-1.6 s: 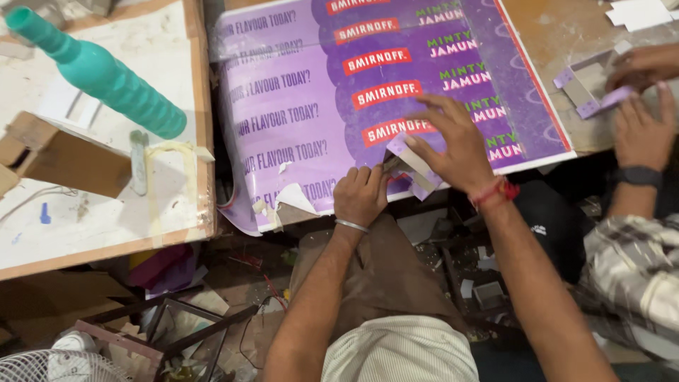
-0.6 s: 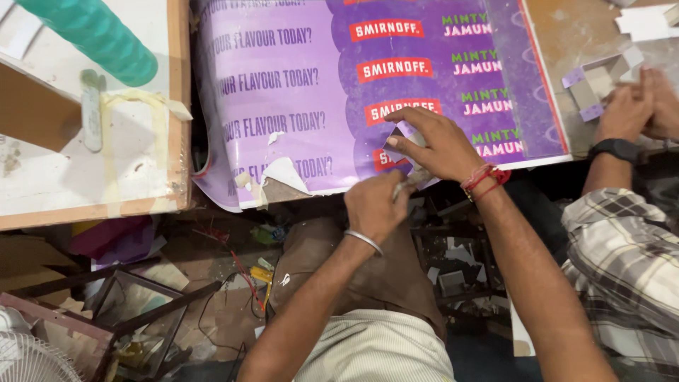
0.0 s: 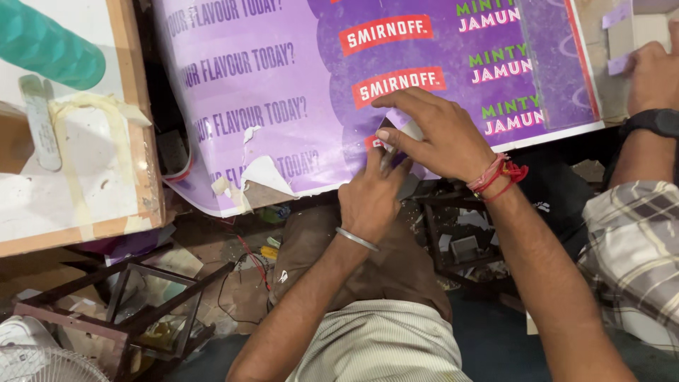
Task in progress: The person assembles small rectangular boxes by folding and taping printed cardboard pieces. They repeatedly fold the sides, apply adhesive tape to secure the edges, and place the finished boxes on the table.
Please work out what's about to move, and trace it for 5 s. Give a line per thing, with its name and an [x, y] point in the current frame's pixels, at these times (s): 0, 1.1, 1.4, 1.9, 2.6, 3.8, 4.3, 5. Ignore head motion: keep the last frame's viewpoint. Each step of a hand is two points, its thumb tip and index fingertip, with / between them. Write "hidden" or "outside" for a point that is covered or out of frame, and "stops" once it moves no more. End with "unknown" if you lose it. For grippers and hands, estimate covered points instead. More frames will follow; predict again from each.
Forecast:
small purple cardboard box: [403, 136] [402, 126] [403, 125] [399, 126] [400, 119] [406, 130] [424, 112] [395, 152]
flat tape-wrapped stick tool: [388, 159] [404, 173] [398, 169] [404, 174] [410, 171] [389, 241] [383, 231] [375, 186]
left hand: [390, 188]/[409, 156] [402, 188]/[407, 159] [401, 180]/[404, 150] [407, 196]/[416, 165] [409, 178]/[414, 146] [390, 249]/[390, 223] [387, 243]/[388, 217] [372, 200]/[367, 167]
right hand: [378, 137]/[376, 105] [377, 132]/[376, 99] [378, 133]/[376, 100] [379, 133]/[375, 100] [372, 125]/[372, 90] [379, 137]/[376, 100] [437, 104]/[448, 78] [403, 156]/[417, 133]

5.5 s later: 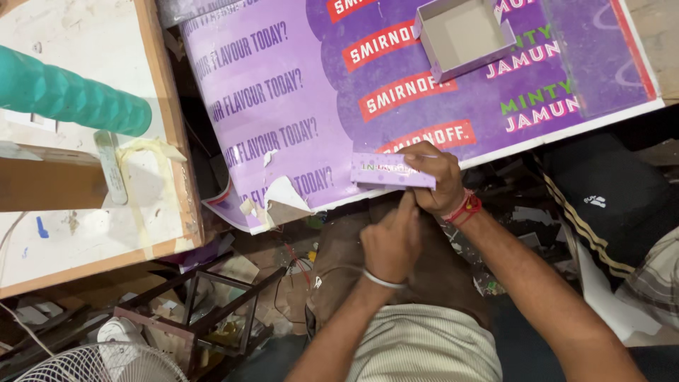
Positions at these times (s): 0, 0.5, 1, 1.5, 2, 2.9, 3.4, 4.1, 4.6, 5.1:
small purple cardboard box: [394, 172] [394, 171] [390, 171] [391, 167] [391, 148] [392, 266] hidden hidden hidden hidden
small purple cardboard box: [465, 36] [465, 36] [465, 36] [465, 36] [465, 36] [465, 36] [478, 47] [416, 113] stops
flat tape-wrapped stick tool: hidden hidden hidden hidden [354, 210] [283, 146] [290, 154] [285, 161] stops
left hand: [410, 210]/[406, 187] [425, 208]/[418, 183] [415, 208]/[407, 184] [409, 209]/[399, 183] [360, 214]/[344, 185] [288, 160]/[272, 141] [295, 164]/[280, 141] [372, 182]/[355, 153] [398, 157]/[391, 150] [402, 158]/[394, 146]
right hand: [410, 170]/[410, 155] [414, 168]/[412, 154] [410, 167]/[404, 153] [404, 166]/[406, 148] [407, 153]/[433, 94] [365, 229]/[343, 217] [433, 112]/[462, 78] [419, 156]/[424, 150] stops

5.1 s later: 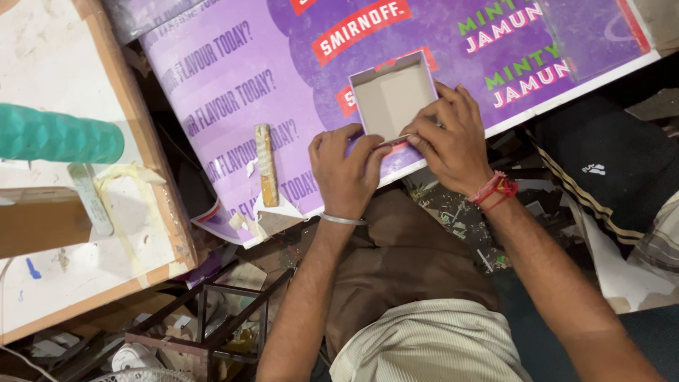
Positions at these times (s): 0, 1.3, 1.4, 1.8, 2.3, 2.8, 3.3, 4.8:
small purple cardboard box: [395, 100] [398, 143] [394, 153] [400, 181] [386, 179] [387, 177] [385, 138] [391, 133]
left hand: [389, 149]/[379, 137] [408, 186]/[378, 156] [408, 193]/[378, 164] [411, 203]/[386, 171] [395, 194]/[369, 167] [392, 200]/[370, 174] [333, 205]/[330, 197] [374, 171]/[350, 126]
right hand: [408, 138]/[411, 133] [423, 170]/[421, 171] [427, 177]/[423, 180] [412, 233]/[406, 203] [391, 234]/[394, 197] [398, 234]/[397, 204] [408, 184]/[395, 157] [438, 140]/[428, 142]

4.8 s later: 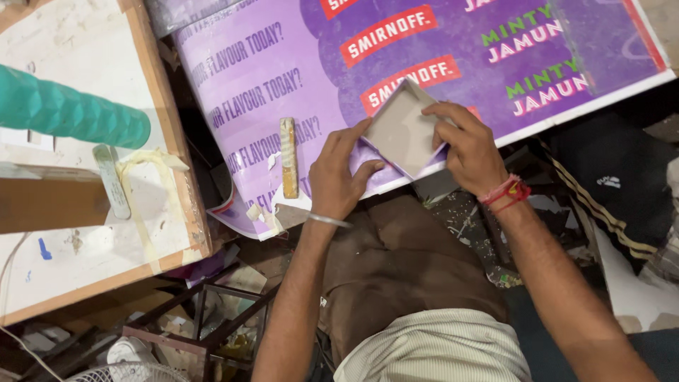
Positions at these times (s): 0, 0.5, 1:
left hand: [387, 166]/[368, 119] [393, 135]/[371, 98] [369, 152]/[383, 123]

